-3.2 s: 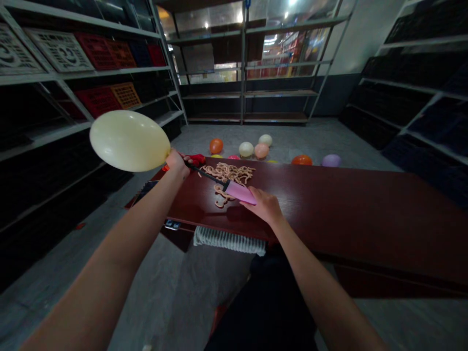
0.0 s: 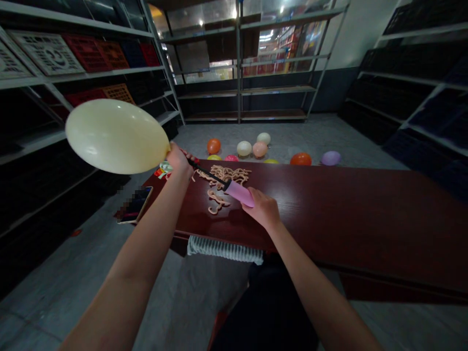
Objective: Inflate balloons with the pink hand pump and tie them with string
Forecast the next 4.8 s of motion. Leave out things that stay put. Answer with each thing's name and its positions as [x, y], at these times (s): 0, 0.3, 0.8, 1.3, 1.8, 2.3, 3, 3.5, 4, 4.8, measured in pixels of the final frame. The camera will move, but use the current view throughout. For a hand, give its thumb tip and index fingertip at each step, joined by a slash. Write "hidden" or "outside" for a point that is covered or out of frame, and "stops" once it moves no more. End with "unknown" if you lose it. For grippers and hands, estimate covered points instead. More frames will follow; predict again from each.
pale yellow balloon: [117, 137] [170, 123] [140, 140] [108, 156] [175, 136] [139, 163] [134, 126] hidden hidden [171, 134]
pink hand pump: [235, 190] [242, 188] [231, 198] [230, 197] [244, 189] [229, 198] [239, 189] [235, 192] [228, 196] [244, 188]
left hand: [174, 141]/[179, 150] [212, 145]/[216, 157] unknown

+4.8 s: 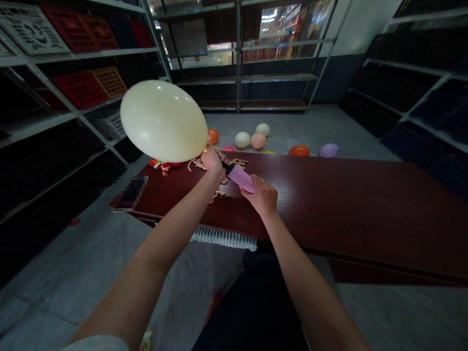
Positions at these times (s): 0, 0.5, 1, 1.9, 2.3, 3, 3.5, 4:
pale yellow balloon: [164, 121] [134, 132] [104, 143] [150, 144] [109, 149] [148, 107] [136, 147] hidden
pink hand pump: [240, 177] [231, 185] [228, 184] [231, 185] [225, 188] [239, 176] [228, 187] [224, 189]
right hand: [245, 186]/[250, 177] [238, 192]/[242, 183] [237, 192]/[242, 183] [237, 193]/[241, 182] [234, 196]/[238, 185] [241, 185]/[248, 178] [234, 194]/[239, 183] [233, 196]/[238, 185]

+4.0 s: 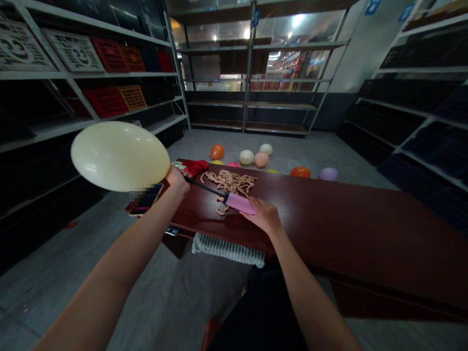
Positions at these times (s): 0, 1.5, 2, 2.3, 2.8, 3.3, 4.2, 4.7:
pale yellow balloon: hidden [124, 162] [166, 131] [192, 132] [155, 164] [135, 154] [166, 149] [176, 153]
pink hand pump: [235, 202] [235, 202] [248, 192] [251, 192] [238, 200] [240, 196] [241, 197] [237, 199]
right hand: [244, 209]/[249, 199] [243, 211]/[246, 199] [251, 202]/[258, 195] [251, 201]/[258, 194] [244, 208]/[249, 197] stops

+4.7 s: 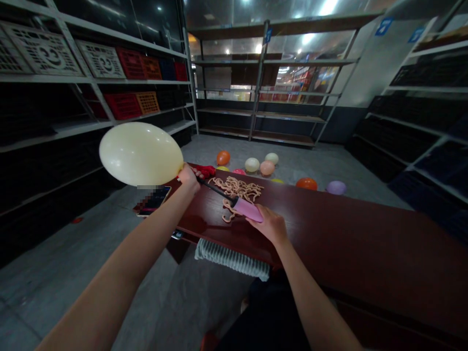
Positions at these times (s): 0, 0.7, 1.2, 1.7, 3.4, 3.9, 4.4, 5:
pale yellow balloon: [187, 158] [200, 164] [195, 161] [188, 158] [190, 146] [174, 148] [156, 149] [215, 123]
pink hand pump: [243, 207] [268, 206] [278, 218] [286, 218] [262, 208] [262, 209] [252, 215] [266, 205]
right hand: [249, 216]/[255, 206] [271, 213]/[278, 208] [291, 229]/[294, 222] [293, 227]/[297, 219] [265, 217]/[273, 213] [263, 217]/[271, 212] [259, 224]/[264, 216] [267, 214]/[275, 210]

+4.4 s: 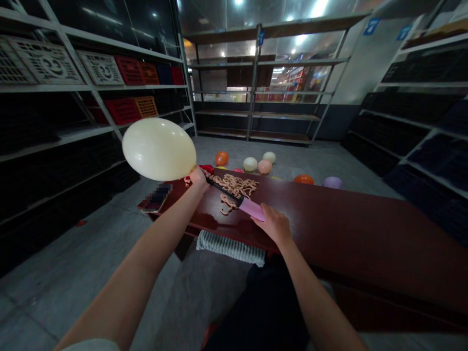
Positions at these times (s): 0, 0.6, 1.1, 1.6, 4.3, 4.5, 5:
pale yellow balloon: [159, 149] [211, 124] [200, 145] [152, 148] [266, 157] [259, 158] [263, 150]
pink hand pump: [248, 207] [262, 196] [256, 202] [246, 206] [271, 218] stops
left hand: [204, 166]/[200, 170] [238, 156]/[237, 163] [237, 170]/[235, 176] [200, 166]/[197, 171] [259, 182]/[257, 185] [263, 183]/[259, 185] [268, 180]/[263, 185]
right hand: [255, 216]/[259, 208] [262, 206]/[269, 202] [257, 211]/[264, 205] [253, 214]/[257, 208] [265, 181]/[263, 181] [266, 183]/[263, 183] [266, 179]/[265, 180]

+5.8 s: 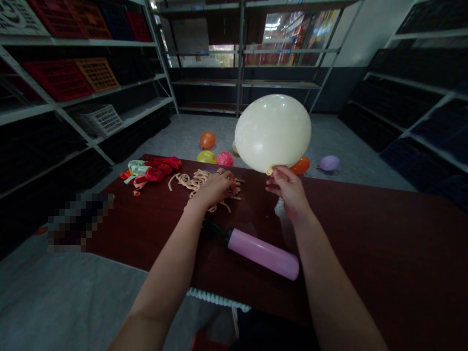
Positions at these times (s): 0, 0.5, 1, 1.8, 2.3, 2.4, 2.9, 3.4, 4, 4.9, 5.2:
pale yellow balloon: [273, 134] [275, 134] [272, 139] [280, 139] [253, 141] [250, 141] [270, 129] [298, 121] [253, 120] [280, 115] [278, 122]
piece of beige string: [235, 185] [264, 169] [274, 169] [277, 157] [271, 152] [270, 148] [257, 138] [260, 143] [292, 160] [282, 147] [282, 148]
left hand: [231, 193]/[235, 194] [268, 162]/[267, 161] [279, 168]/[282, 167] [280, 158]/[281, 159] [272, 151]/[278, 149] [269, 147]/[274, 145] [260, 128]/[260, 136] [267, 134]/[266, 140] [288, 159]/[293, 161] [277, 151]/[281, 144] [275, 151]/[273, 149]
right hand: [270, 169]/[270, 170] [274, 167]/[272, 169] [273, 168]/[274, 167] [287, 158]/[274, 162] [272, 132]/[266, 146] [271, 130]/[266, 141] [262, 140]/[262, 152] [255, 152]/[256, 158] [290, 141]/[297, 150] [279, 139]/[287, 158] [284, 132]/[283, 158]

